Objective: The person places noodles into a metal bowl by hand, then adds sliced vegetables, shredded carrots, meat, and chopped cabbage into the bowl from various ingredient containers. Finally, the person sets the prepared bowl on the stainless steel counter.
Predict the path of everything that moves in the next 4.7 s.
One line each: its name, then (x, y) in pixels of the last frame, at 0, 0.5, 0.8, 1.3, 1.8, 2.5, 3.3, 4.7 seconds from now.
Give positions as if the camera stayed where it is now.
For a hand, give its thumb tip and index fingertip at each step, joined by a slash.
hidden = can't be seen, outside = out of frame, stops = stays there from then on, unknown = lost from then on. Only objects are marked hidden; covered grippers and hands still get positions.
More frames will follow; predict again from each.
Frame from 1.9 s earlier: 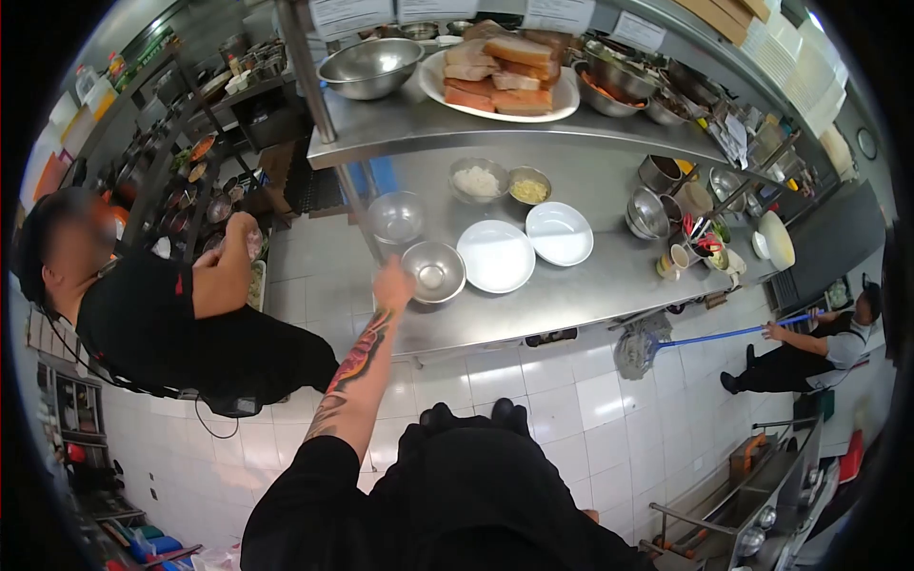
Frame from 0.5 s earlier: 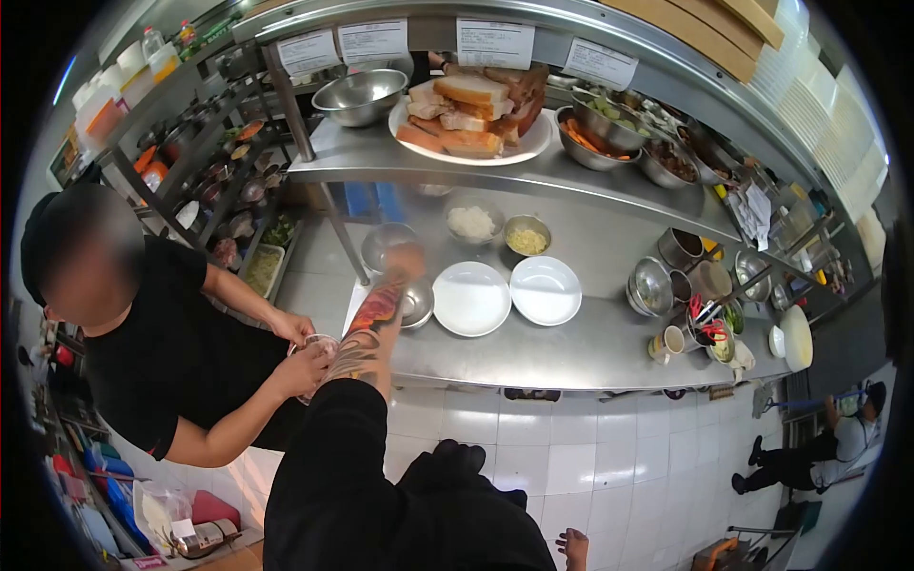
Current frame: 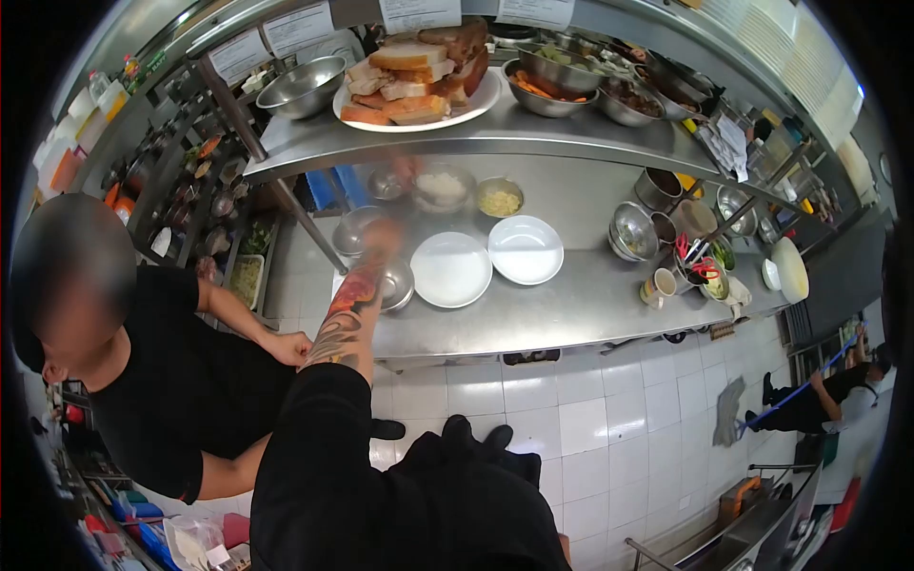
small metal bowl: (361, 231) (350, 192) (540, 260) (706, 398) (768, 367) (761, 336) stops
clear plastic noodle bag: hidden hidden hidden (751, 313) (751, 313) (755, 314) (766, 312) (774, 312)
left hand: (387, 238)/(387, 235) (353, 207)/(342, 203) (524, 258)/(527, 255) (705, 405)/(706, 403) (759, 359)/(752, 358) (759, 328)/(759, 327) (757, 320)/(761, 315) (755, 334)/(749, 334)
right hand: (548, 532)/(547, 533) (576, 512)/(571, 513) (627, 481)/(623, 481) (700, 401)/(685, 402) (776, 382)/(767, 382) (756, 322)/(754, 324) (771, 318)/(771, 316) (769, 302)/(768, 301)

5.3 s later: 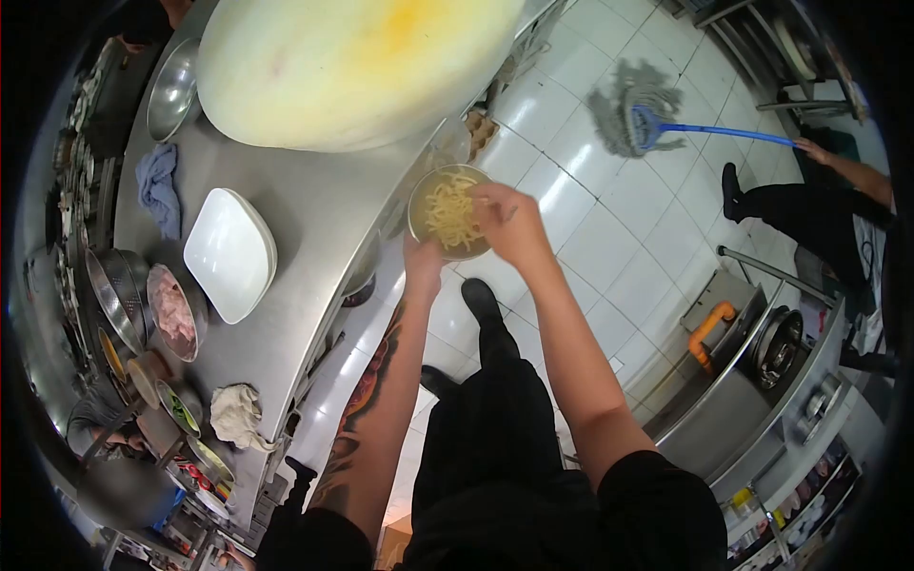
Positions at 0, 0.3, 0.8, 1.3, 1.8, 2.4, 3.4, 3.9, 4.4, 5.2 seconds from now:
small metal bowl: (453, 213) (448, 233) (431, 246) (424, 247) (425, 246) (430, 247) (391, 299) (332, 461) outside (380, 570)
yellow noodles: (453, 210) (447, 231) (432, 245) (426, 245) (429, 243) (424, 243) (387, 300) (334, 463) outside (379, 568)
left hand: (439, 230)/(429, 205) (425, 242)/(413, 216) (419, 268)/(411, 243) (411, 269)/(403, 245) (416, 271)/(407, 247) (421, 274)/(407, 246) (387, 313)/(372, 276) (334, 521)/(335, 500) outside/(311, 570) outside/(384, 569)
right hand: (474, 203)/(474, 188) (447, 182)/(454, 174) (374, 151)/(369, 134) (373, 152)/(368, 132) (373, 146)/(370, 123) (448, 249)/(447, 239) (388, 329)/(378, 309) (351, 476)/(343, 458) outside/(304, 562) (269, 563)/(268, 561)

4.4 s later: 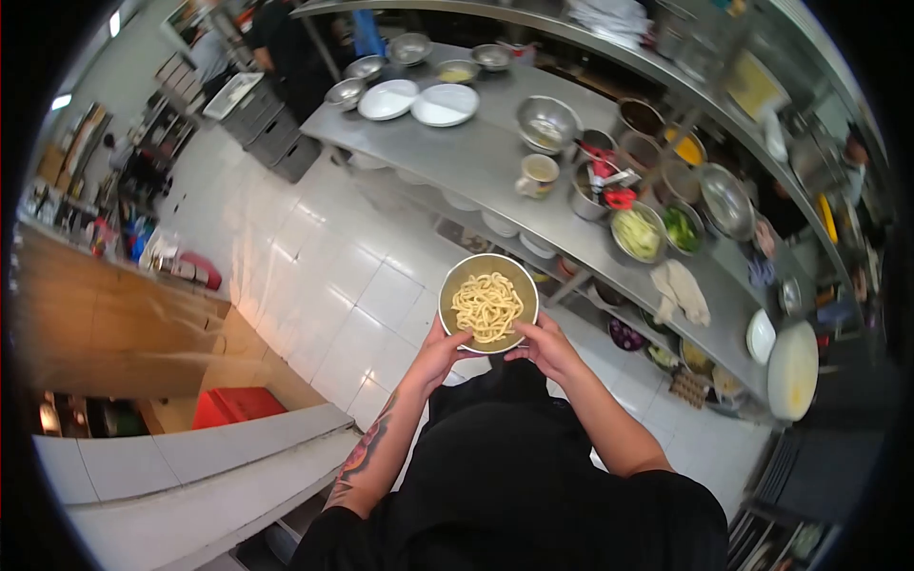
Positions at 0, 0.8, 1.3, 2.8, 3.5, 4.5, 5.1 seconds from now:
small metal bowl: (488, 303) (270, 343) (208, 198) (232, 18) (232, 18) (208, 85) (312, 169)
yellow noodles: (487, 305) (273, 342) (210, 197) (230, 20) (230, 20) (206, 85) (311, 169)
left hand: (468, 323)/(466, 302) (278, 351)/(273, 350) (210, 208)/(209, 208) (225, 30)/(230, 30) (226, 31)/(231, 33) (223, 87)/(226, 86) (309, 158)/(311, 157)
right hand: (520, 318)/(515, 305) (303, 160)/(303, 158) (299, 100)/(302, 101) (304, 70)/(310, 74) (276, 141)/(278, 148) (268, 272)/(271, 279) (325, 271)/(334, 279)

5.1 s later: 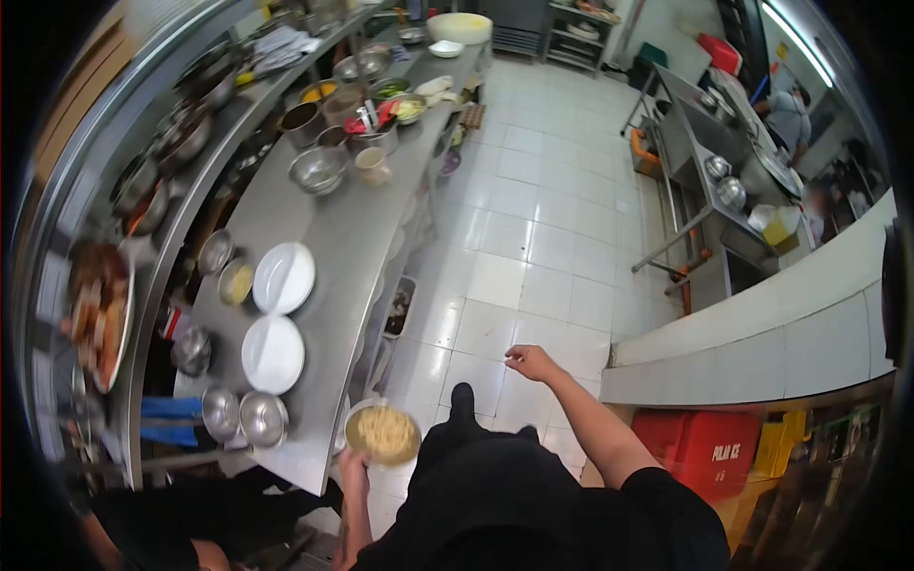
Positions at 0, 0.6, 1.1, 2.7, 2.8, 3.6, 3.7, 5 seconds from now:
small metal bowl: (383, 433) (482, 192) (484, 124) (497, 86) (496, 87) (486, 75) (485, 76) (494, 73)
yellow noodles: (384, 431) (488, 192) (487, 122) (497, 85) (496, 86) (486, 74) (485, 75) (494, 72)
left hand: (366, 449)/(363, 446) (466, 204)/(466, 200) (471, 131)/(471, 129) (496, 91)/(493, 94) (493, 93)/(491, 95) (484, 80)/(482, 81) (484, 80)/(481, 82) (491, 81)/(489, 82)
right hand: (507, 357)/(509, 350) (590, 346)/(594, 350) (515, 138)/(516, 137) (462, 76)/(455, 76) (468, 76)/(459, 72) (466, 52)/(461, 54) (466, 58)/(461, 61) (491, 63)/(488, 71)

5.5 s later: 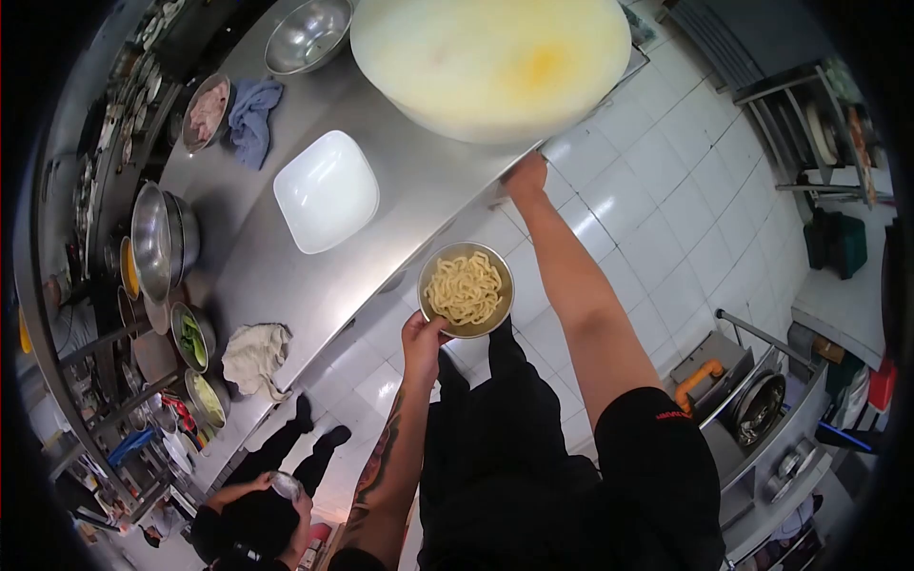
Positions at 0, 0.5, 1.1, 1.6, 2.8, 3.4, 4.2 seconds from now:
small metal bowl: (466, 290) (459, 282) (363, 339) (286, 319) (383, 427) (374, 455) (288, 323)
yellow noodles: (464, 288) (454, 285) (341, 372) (286, 317) (385, 424) (374, 454) (290, 322)
left hand: (444, 317)/(446, 307) (445, 311)/(443, 300) (361, 371)/(358, 358) (291, 348)/(294, 340) (400, 446)/(393, 430) (393, 469)/(383, 458) (310, 357)/(308, 348)
right hand: (501, 160)/(510, 151) (476, 262)/(478, 253) (327, 385)/(320, 371) (400, 377)/(386, 377) (457, 348)/(460, 344) (496, 355)/(500, 350) (318, 47)/(322, 61)

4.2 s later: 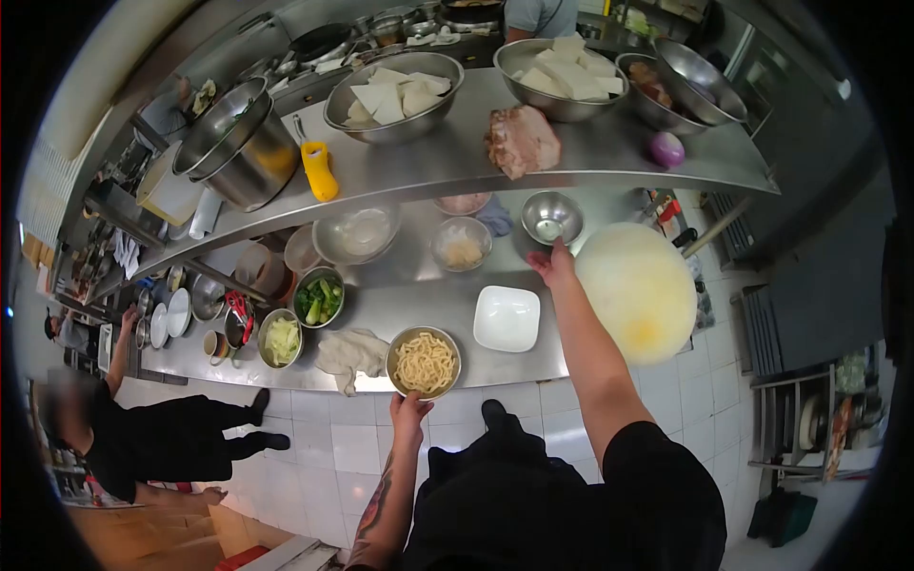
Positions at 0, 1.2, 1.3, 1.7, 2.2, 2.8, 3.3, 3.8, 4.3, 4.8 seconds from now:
small metal bowl: (551, 218) (297, 408) (298, 406) (319, 408) (327, 401) (216, 376) (143, 295) stops
off-white cloth: (351, 355) (352, 355) (353, 360) (296, 412) (292, 416) (352, 348) (349, 351) (337, 352) stops
left hand: (416, 390)/(414, 384) (272, 428)/(277, 414) (271, 428)/(274, 411) (292, 440)/(290, 416) (284, 439)/(274, 407) (185, 393)/(185, 385) (124, 317)/(129, 319) (244, 435)/(244, 430) (286, 469)/(283, 462) (292, 476)/(290, 467)
right hand: (553, 235)/(546, 240) (331, 368)/(327, 347) (335, 378)/(325, 359) (296, 413)/(296, 393) (289, 423)/(275, 411) (334, 366)/(342, 341) (333, 379)/(335, 353) (323, 384)/(320, 368) (415, 399)/(412, 399) (435, 384)/(441, 387)

